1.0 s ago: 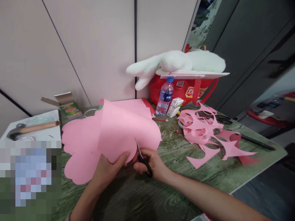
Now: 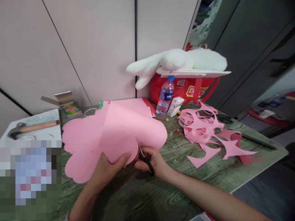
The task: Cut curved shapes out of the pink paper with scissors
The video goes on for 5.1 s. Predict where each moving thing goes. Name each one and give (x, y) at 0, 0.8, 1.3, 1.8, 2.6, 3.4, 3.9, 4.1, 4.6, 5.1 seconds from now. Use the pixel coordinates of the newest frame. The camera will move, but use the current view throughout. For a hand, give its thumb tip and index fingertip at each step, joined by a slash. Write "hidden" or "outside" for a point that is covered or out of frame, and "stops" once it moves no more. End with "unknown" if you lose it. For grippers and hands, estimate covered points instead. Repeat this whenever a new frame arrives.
black-handled scissors: (143, 157) (143, 157) (143, 157) (144, 157) (144, 156) (144, 156) (143, 156) (143, 155) (143, 156) (137, 150)
pink paper sheet: (131, 130) (131, 129) (133, 128) (135, 130) (137, 130) (137, 130) (138, 131) (139, 131) (136, 138) (137, 130)
left hand: (128, 153)/(127, 154) (126, 152)/(122, 161) (125, 148)/(125, 154) (132, 154)/(127, 164) (130, 153)/(124, 166) (127, 153)/(121, 164) (125, 151)/(119, 164) (125, 151)/(120, 163) (128, 149)/(122, 163) (123, 144)/(116, 154)
right hand: (134, 167)/(138, 163) (133, 168)/(138, 165) (133, 167)/(138, 165) (135, 172)/(139, 160) (134, 166)/(139, 162) (133, 168)/(139, 162) (133, 167)/(139, 161) (133, 167)/(139, 162) (132, 169)/(138, 161) (128, 163)/(132, 156)

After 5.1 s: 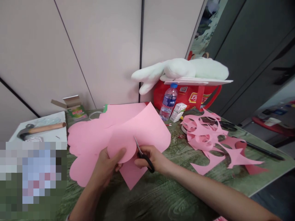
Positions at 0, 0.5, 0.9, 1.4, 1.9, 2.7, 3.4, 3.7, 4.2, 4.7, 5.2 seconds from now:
black-handled scissors: (142, 155) (135, 148) (137, 146) (136, 151) stops
pink paper sheet: (142, 135) (136, 131) (136, 129) (134, 132) (134, 134) (134, 135) (134, 136) (134, 136) (134, 138) (134, 138) (133, 140)
left hand: (128, 148)/(122, 158) (122, 145)/(118, 154) (124, 146)/(120, 155) (121, 151)/(119, 158) (122, 152)/(119, 159) (120, 150)/(119, 161) (124, 152)/(120, 165) (124, 151)/(121, 163) (123, 152)/(119, 160) (122, 151)/(119, 157) (118, 150)/(115, 162)
right hand: (134, 167)/(137, 160) (128, 156)/(131, 155) (130, 155)/(132, 155) (128, 163)/(131, 159) (129, 164)/(132, 161) (130, 162)/(136, 161) (130, 164)/(133, 159) (130, 162)/(133, 160) (130, 160)/(136, 160) (131, 164)/(138, 161) (130, 162)/(138, 162)

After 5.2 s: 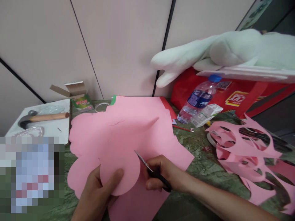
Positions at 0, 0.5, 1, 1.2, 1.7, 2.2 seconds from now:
left hand: (127, 167)/(121, 181) (135, 173)/(130, 185) (137, 180)/(134, 184) (137, 180)/(133, 182) (136, 179)/(131, 181) (136, 180)/(131, 187)
right hand: (143, 190)/(151, 183) (143, 200)/(150, 184) (147, 209)/(150, 182) (148, 212)/(150, 182) (146, 209)/(150, 184) (145, 201)/(152, 184)

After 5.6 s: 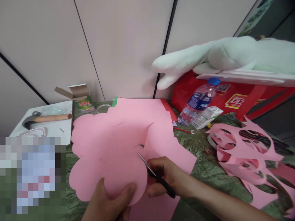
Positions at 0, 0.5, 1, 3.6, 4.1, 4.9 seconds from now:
right hand: (146, 203)/(147, 183) (148, 201)/(152, 184) (149, 198)/(153, 184) (147, 200)/(151, 184) (148, 199)/(153, 185) (147, 198)/(154, 187)

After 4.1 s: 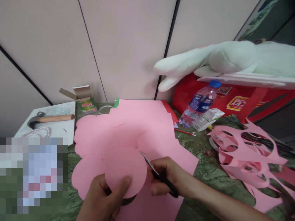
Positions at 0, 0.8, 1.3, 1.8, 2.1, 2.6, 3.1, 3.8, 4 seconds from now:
black-handled scissors: (158, 175) (158, 176) (157, 174) (157, 174) (157, 175) (163, 165) (214, 174) (211, 200) (200, 198)
pink paper sheet: (155, 155) (155, 156) (155, 156) (155, 156) (155, 156) (155, 156) (153, 194) (150, 208) (149, 206)
pink paper circle: (126, 173) (124, 169) (126, 171) (128, 173) (127, 172) (112, 149) hidden hidden hidden
left hand: (134, 174)/(124, 198) (129, 169)/(123, 207) unknown
right hand: (151, 199)/(155, 185) (150, 197)/(156, 187) (150, 201)/(154, 182) (150, 199)/(153, 185) (148, 198)/(155, 186) (150, 172)/(156, 167) (204, 167)/(197, 160) (199, 191)/(185, 180) (189, 187)/(182, 187)

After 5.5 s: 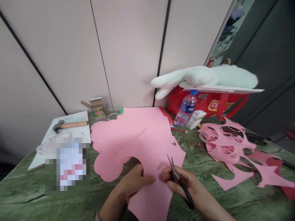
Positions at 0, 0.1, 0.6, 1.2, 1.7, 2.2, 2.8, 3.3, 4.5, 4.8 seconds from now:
black-handled scissors: (177, 177) (178, 176) (169, 166) (156, 171) (163, 164) (161, 167) (164, 167) (165, 167) (166, 167) (167, 163)
pink paper sheet: (154, 169) (153, 167) (129, 152) (122, 142) (128, 139) (128, 139) (130, 140) (129, 141) (130, 141) (132, 140)
left hand: (155, 180)/(154, 176) (154, 178)/(150, 176) (137, 149)/(131, 162) (132, 145)/(127, 166) (145, 154)/(138, 170) (146, 155)/(140, 173) (150, 158)/(147, 176) (151, 160)/(150, 175) stops
right hand: (165, 183)/(165, 181) (167, 179)/(167, 177) (157, 166)/(159, 160) (147, 184)/(147, 171) (157, 170)/(155, 169) (155, 176)/(154, 171) (159, 171)/(150, 157) (159, 169)/(153, 158) (158, 168)/(155, 161) (156, 170)/(157, 158)

